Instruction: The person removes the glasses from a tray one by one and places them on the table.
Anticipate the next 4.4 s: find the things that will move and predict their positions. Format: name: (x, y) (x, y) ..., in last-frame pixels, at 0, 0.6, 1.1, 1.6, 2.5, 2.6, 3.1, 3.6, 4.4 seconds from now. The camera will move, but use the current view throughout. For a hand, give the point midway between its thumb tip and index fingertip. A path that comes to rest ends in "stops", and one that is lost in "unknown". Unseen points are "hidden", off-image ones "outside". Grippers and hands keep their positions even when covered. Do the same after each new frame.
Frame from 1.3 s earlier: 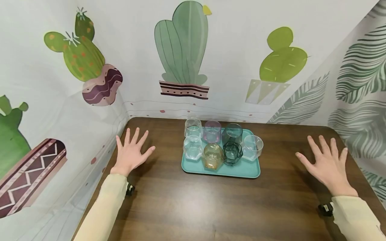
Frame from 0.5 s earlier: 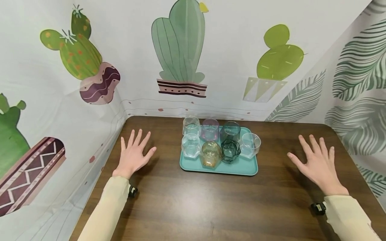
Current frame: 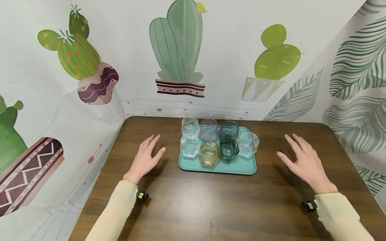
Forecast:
clear hexagonal glass: (248, 145) (248, 145) (248, 145) (248, 145) (248, 144) (249, 145) (258, 140) (268, 134) (286, 127)
left hand: (162, 143) (172, 149) (178, 156) (180, 158) stops
right hand: (285, 145) (267, 143) (258, 142) (252, 142) (250, 143) (250, 143) (260, 138) (272, 131) (290, 124)

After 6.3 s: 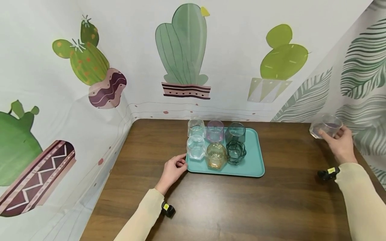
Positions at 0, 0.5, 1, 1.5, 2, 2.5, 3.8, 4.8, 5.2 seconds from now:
right hand: (333, 128) (331, 135) (311, 138) (289, 141) (268, 146) (252, 151) (238, 150) (239, 152) (240, 153)

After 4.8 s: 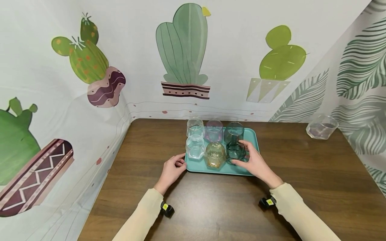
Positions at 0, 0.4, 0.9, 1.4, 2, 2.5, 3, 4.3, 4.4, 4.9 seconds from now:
dark green textured glass: (236, 153) (237, 154) (243, 155) (249, 154) (257, 150) (265, 145) (274, 142) (296, 134) (298, 133) (299, 131)
right hand: (238, 151) (239, 152) (245, 154) (252, 153) (260, 148) (270, 143) (279, 139) (302, 130) (304, 130) (306, 127)

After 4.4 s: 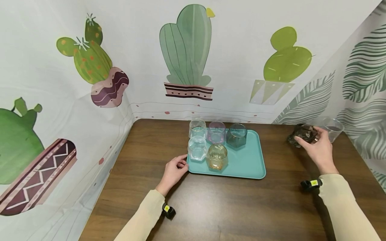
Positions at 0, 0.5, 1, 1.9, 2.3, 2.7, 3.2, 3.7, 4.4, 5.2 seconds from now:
right hand: (309, 132) (311, 129) (310, 130) (315, 131) (316, 131) (313, 135) (290, 134) (263, 135) (243, 134) (240, 135)

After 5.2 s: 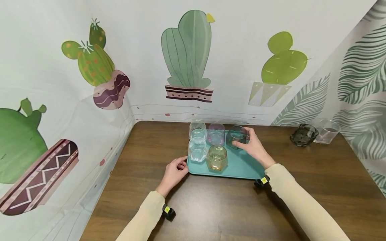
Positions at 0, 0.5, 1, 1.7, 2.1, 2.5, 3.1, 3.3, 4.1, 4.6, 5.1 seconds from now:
smoky teal hexagonal glass: (237, 137) (243, 140) (254, 140) (274, 136) (281, 134) (283, 135) stops
right hand: (239, 136) (245, 138) (258, 137) (279, 134) (287, 132) (288, 133) (291, 132) (292, 131) (294, 132) (298, 136) (285, 140)

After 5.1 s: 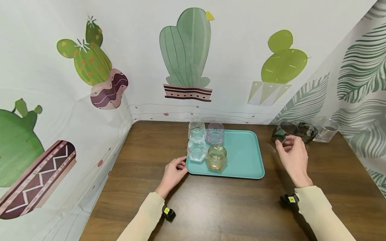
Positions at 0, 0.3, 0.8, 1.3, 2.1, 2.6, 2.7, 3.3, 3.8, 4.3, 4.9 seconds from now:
amber glass: (217, 157) (217, 157) (217, 157) (217, 157) (217, 157) (223, 160) (225, 161) (241, 161) (264, 158) (293, 153) (324, 151)
right hand: (284, 140) (270, 141) (243, 146) (224, 155) (218, 155) (224, 158) (226, 158) (244, 158) (268, 156) (301, 153) (331, 147)

